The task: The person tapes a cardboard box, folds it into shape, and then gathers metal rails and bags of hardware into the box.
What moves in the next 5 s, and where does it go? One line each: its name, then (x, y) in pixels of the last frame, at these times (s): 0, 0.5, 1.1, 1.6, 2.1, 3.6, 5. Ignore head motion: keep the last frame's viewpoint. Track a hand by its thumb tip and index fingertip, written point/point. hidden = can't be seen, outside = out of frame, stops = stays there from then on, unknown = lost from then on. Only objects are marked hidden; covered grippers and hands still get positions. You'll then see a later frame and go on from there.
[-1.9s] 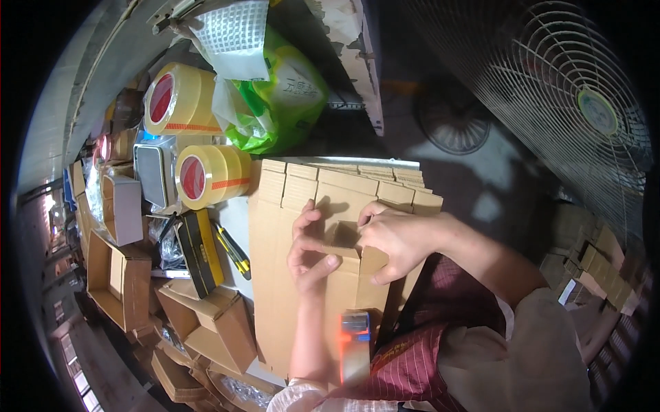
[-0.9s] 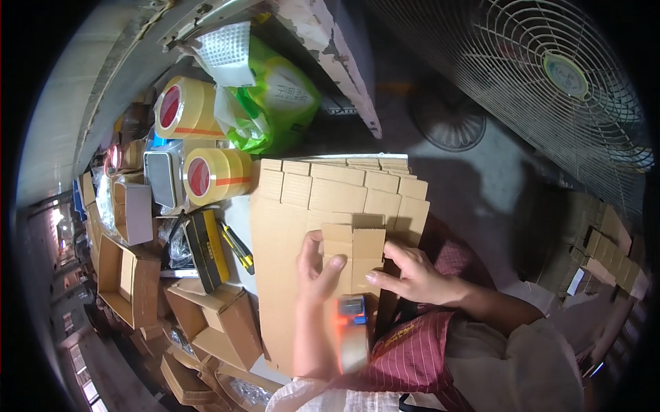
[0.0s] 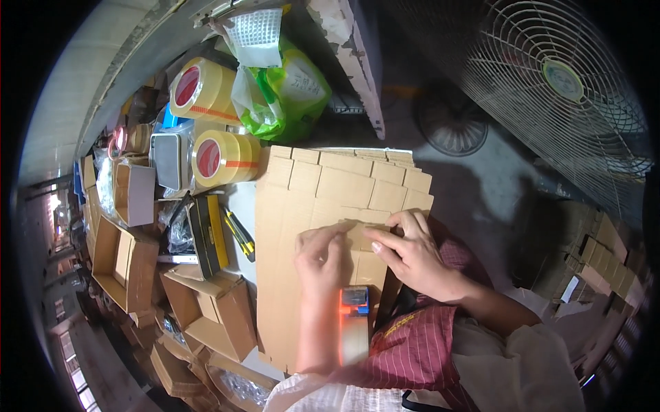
long narrow cardboard box: (363, 270) (362, 278) (378, 287) (377, 303) (383, 301) (389, 313) (365, 365)
orange and blue tape dispenser: (353, 322) (353, 322) (353, 322) (353, 322) (353, 322) (355, 355) (458, 187)
left hand: (338, 236)/(346, 226) (345, 251)/(336, 241) (367, 248)/(363, 252) (363, 263)/(360, 253) (377, 273)/(363, 240) (372, 287)/(374, 273) (367, 317)/(376, 312)
right hand: (378, 249)/(377, 232) (375, 268)/(380, 244) (391, 281)/(396, 255) (386, 286)/(388, 265) (403, 278)/(402, 233) (346, 376)/(351, 361) (503, 219)/(496, 163)

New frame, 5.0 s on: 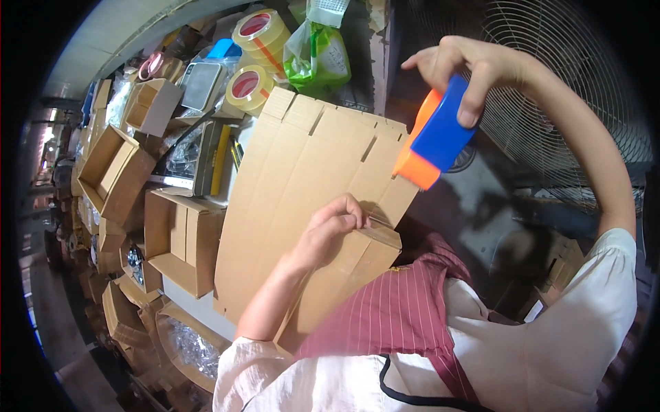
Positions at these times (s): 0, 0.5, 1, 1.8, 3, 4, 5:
long narrow cardboard box: (340, 280) (343, 274) (348, 274) (337, 269) (339, 261) (332, 285) (329, 311)
orange and blue tape dispenser: (438, 132) (385, 192) (368, 191) (429, 146) (289, 168) stops
left hand: (353, 220)/(360, 223) (352, 226)/(357, 226) (358, 231)/(362, 229) (348, 218)/(349, 218) (353, 208)/(359, 202) (335, 224)/(326, 203) (292, 364)/(287, 372)
right hand: (466, 123)/(462, 99) (402, 200)/(406, 171) (371, 203)/(371, 191) (448, 141)/(446, 131) (412, 95)/(414, 69) (368, 239)/(354, 213) (388, 215)/(384, 208)

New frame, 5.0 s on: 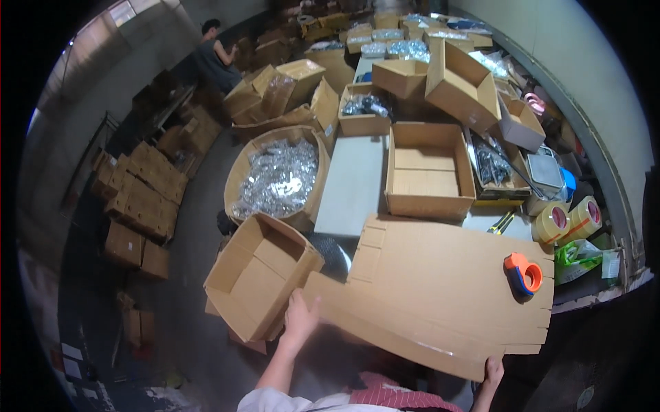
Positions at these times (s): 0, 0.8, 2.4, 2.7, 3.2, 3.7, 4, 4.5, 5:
long narrow cardboard box: (397, 332) outside hidden hidden hidden hidden hidden hidden hidden
orange and blue tape dispenser: (523, 274) (523, 274) (523, 274) (523, 274) (523, 274) (523, 274) (526, 280) (538, 259) (539, 266)
left hand: (318, 299)/(301, 290) (380, 365)/(388, 369) outside outside (355, 401)/(363, 391) (437, 244)/(438, 230) (461, 250)/(457, 231) (448, 253)/(444, 234) (401, 182)/(394, 167)
right hand: (493, 357)/(488, 351) outside unknown

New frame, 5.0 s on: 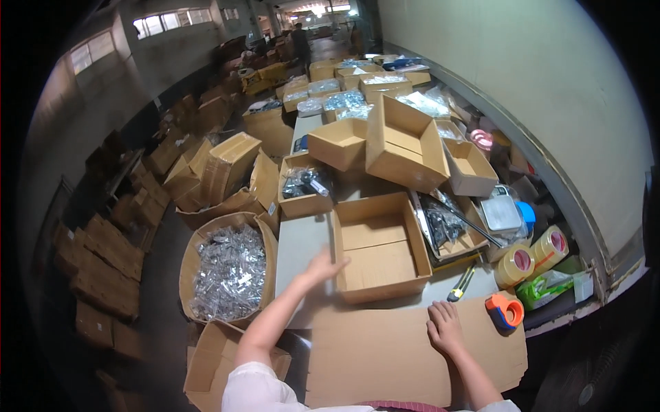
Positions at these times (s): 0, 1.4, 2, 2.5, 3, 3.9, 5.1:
empty open cardboard box: (379, 247) (390, 86) stops
cardboard box of hardware bags: (305, 185) (304, 209) (322, 255) stops
bunch of black metal rods: hidden hidden hidden (319, 263) (361, 316) (408, 340) (399, 349)
white metal drawer rails: (319, 187) (319, 187) (316, 291) (339, 336) (373, 394) (365, 383) (388, 361)
left hand: (344, 264)/(334, 247) (304, 242)/(301, 232) (330, 285)/(314, 268) (284, 284)/(296, 258) (309, 362)/(318, 350) (351, 348)/(350, 332) (340, 346)/(342, 334)
right hand: (431, 324)/(432, 309) (433, 324)/(434, 309) (433, 316)/(433, 303) (434, 313)/(432, 302) (450, 306)/(449, 298) (403, 380)/(399, 365) (396, 365)/(404, 339)

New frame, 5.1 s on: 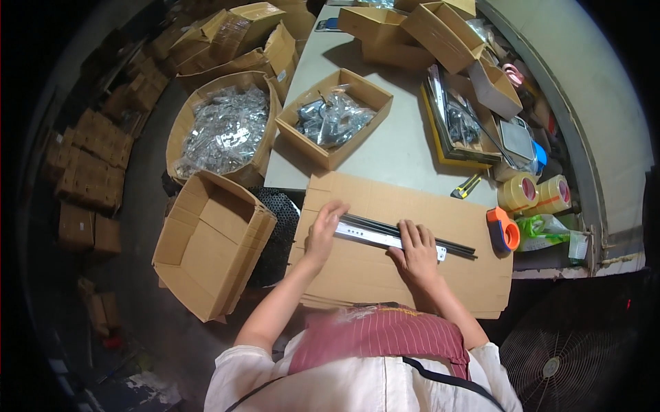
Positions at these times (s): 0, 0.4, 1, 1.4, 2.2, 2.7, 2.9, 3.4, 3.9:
white metal drawer rails: (387, 241) (386, 239) (390, 241) (384, 241) (389, 243) (389, 251) (417, 233) (386, 225) (384, 224)
left hand: (336, 216)/(339, 205) (340, 223)/(343, 212) (340, 225)/(342, 213) (302, 166)/(288, 154) (347, 225)/(350, 218) (351, 213)/(353, 202) (356, 223)/(358, 206) (368, 253)/(382, 239) (347, 237)/(338, 210)
right hand: (390, 252)/(405, 224) (418, 247)/(434, 220) (434, 248)/(447, 231) (473, 242)/(475, 232) (447, 242)/(454, 232) (409, 257)/(408, 245) (447, 246)/(445, 233) (407, 232)/(404, 222) (412, 241)/(405, 225)

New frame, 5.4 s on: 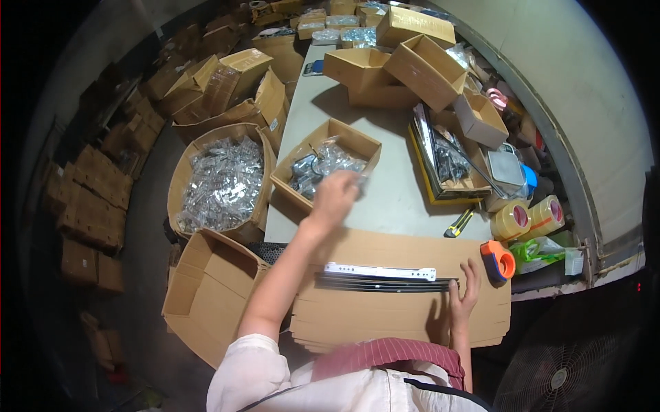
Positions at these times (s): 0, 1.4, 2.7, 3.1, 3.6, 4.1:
clear bag of dark hardware: (356, 183) (466, 284) (451, 294) stops
clear bag of dark hardware: hidden (325, 177) (469, 277) (471, 284) stops
left hand: (355, 186)/(356, 177) (308, 170)/(309, 166) (294, 179)/(289, 173) (304, 196)/(299, 189) (302, 177)/(299, 162) (301, 184)/(303, 180)
right hand: (454, 282)/(464, 266) (472, 293)/(482, 284) (454, 288)/(466, 264) (451, 296)/(461, 273) (481, 299)/(488, 287) (462, 296)/(462, 287)

